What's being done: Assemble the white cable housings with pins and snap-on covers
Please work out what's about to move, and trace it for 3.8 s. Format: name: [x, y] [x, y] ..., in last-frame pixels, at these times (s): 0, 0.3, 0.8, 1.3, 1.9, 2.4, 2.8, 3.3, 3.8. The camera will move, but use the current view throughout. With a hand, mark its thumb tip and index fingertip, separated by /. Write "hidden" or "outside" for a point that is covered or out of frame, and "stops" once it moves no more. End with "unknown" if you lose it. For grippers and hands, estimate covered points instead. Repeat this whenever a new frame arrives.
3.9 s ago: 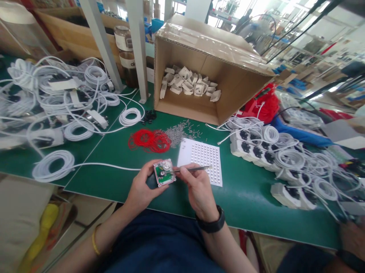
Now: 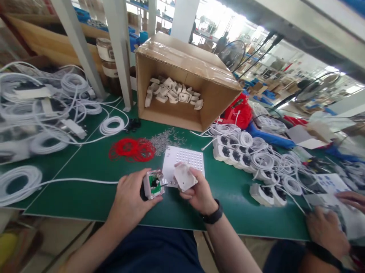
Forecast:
white housing with coiled cable: [154, 184] [154, 187] [148, 185] [141, 180] [148, 175] [141, 184] [154, 165] [150, 166] [150, 166]
metal tweezers: hidden hidden hidden [161, 178] [167, 171] [169, 150] [170, 138] [172, 139] [177, 143]
white snap-on cover: [185, 177] [169, 175] [156, 180] [146, 176] [149, 171] [144, 196] [155, 170] [151, 171] [151, 171]
left hand: [157, 192]/[150, 170] [159, 193]/[155, 172] [151, 186]/[153, 168] [139, 173]/[145, 161] [144, 174]/[146, 161] [144, 193]/[136, 177] [154, 174]/[152, 158] [131, 177]/[133, 173] [132, 168]/[131, 172]
right hand: [186, 166]/[175, 165] [171, 167]/[162, 166] [152, 182]/[153, 167] [144, 187]/[146, 182] [151, 182]/[154, 169] [156, 193]/[149, 184] [169, 142]/[170, 138] [164, 148]/[165, 151] [166, 150]/[166, 152]

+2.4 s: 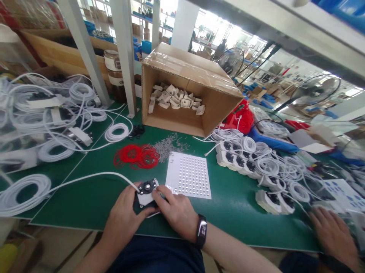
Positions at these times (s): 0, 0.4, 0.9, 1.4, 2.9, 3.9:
white housing with coiled cable: [148, 193] [159, 173] [155, 175] [155, 175] [156, 173] [143, 185]
metal tweezers: [174, 157] [174, 145] [177, 146] [181, 151] [169, 176] hidden
white snap-on cover: [149, 206] [160, 179] [157, 180] [157, 180] [158, 179] [142, 192]
left hand: [150, 203]/[142, 186] [159, 182]/[157, 166] [137, 186]/[139, 182] [138, 177]/[137, 181] [148, 183]/[149, 169] [134, 193]/[135, 177]
right hand: [162, 203]/[155, 194] [173, 149]/[174, 145] [169, 156]/[170, 159] [171, 158]/[171, 160] [171, 177]/[165, 175] [183, 148]/[179, 149]

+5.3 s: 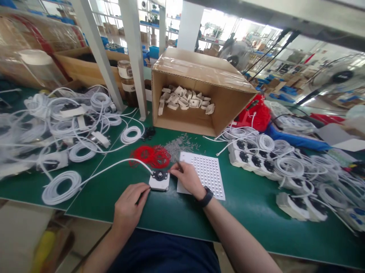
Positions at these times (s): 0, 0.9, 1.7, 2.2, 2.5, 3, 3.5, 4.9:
white housing with coiled cable: [159, 180] [160, 181] [154, 185] [158, 192] [223, 193] [307, 231] [324, 228] hidden
metal tweezers: [179, 165] [174, 175] [156, 186] [165, 199] [227, 201] [281, 228] [301, 227] hidden
white snap-on cover: [159, 187] [160, 188] [148, 193] [153, 200] [222, 197] [276, 222] [298, 223] hidden
left hand: [148, 191]/[151, 189] [151, 187]/[149, 190] [50, 181]/[36, 187] unknown
right hand: [172, 171]/[170, 173] [172, 174]/[166, 174] [162, 192]/[150, 171] [167, 201]/[157, 180] [221, 204]/[224, 181] [278, 231]/[284, 211] [299, 232]/[300, 212] unknown

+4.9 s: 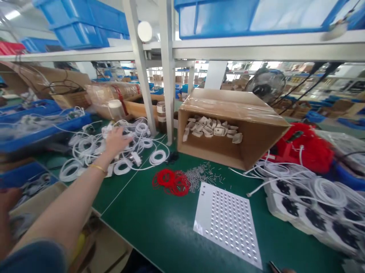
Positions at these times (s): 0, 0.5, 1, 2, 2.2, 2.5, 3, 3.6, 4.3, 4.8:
white housing with coiled cable: hidden [95, 119] [101, 156] [169, 231] [172, 228] [170, 233] [174, 234] stops
metal tweezers: hidden hidden [238, 258] [179, 219] [179, 217] [181, 218] [190, 221] [191, 185] [168, 165] [171, 155]
left hand: [131, 138]/[124, 130] [95, 117]/[94, 125] [104, 164]/[104, 156] [164, 254]/[166, 212] [169, 240]/[168, 209] [173, 243]/[169, 212] [174, 244]/[177, 214] [175, 249]/[179, 219] stops

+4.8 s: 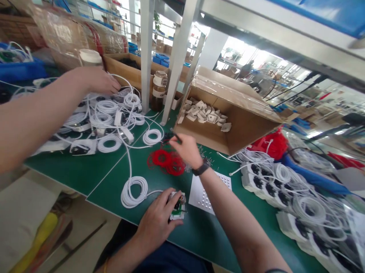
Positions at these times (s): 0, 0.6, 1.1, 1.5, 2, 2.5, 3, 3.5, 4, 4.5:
white housing with coiled cable: [177, 206] [179, 206] [178, 198] [178, 196] [178, 196] [177, 198] [177, 202] stops
metal tweezers: [177, 136] [218, 174] [207, 167] [201, 168] [190, 203] [185, 185] [179, 176] [175, 179] [173, 179] [172, 181]
thin red sealing ring: hidden [206, 182] [201, 179] [199, 180] [187, 227] [180, 201] stops
left hand: [176, 221]/[181, 194] [178, 216]/[179, 190] [180, 209]/[173, 183] [181, 209]/[173, 182] [181, 205]/[179, 183] [182, 210]/[178, 186] [180, 214]/[178, 190] [180, 217]/[169, 191] [180, 217]/[170, 187] [180, 216]/[168, 188]
right hand: [171, 143]/[170, 145] [214, 177]/[213, 177] [208, 176]/[207, 175] [206, 174]/[204, 175] [190, 204]/[191, 209] [184, 189]/[185, 192] [182, 185]/[182, 188] [176, 187]/[177, 188] stops

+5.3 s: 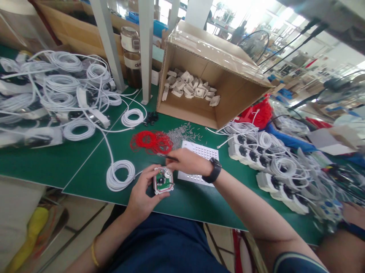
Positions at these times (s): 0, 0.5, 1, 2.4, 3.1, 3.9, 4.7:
white housing with coiled cable: [163, 180] [162, 182] [164, 179] [169, 177] [166, 178] [168, 175] [182, 178]
metal tweezers: [168, 157] [174, 169] [177, 177] [174, 124] [164, 188] [216, 168] [225, 165]
left hand: [166, 192]/[159, 172] [156, 173]/[158, 170] [159, 188]/[157, 164] [163, 188]/[162, 165] [163, 187]/[163, 166] [172, 184]/[164, 162] [187, 190]/[187, 171]
right hand: [169, 167]/[170, 169] [170, 173]/[169, 178] [171, 185]/[164, 174] [167, 131]/[165, 130] [172, 182]/[167, 182] [225, 157]/[202, 166] [236, 161]/[215, 160]

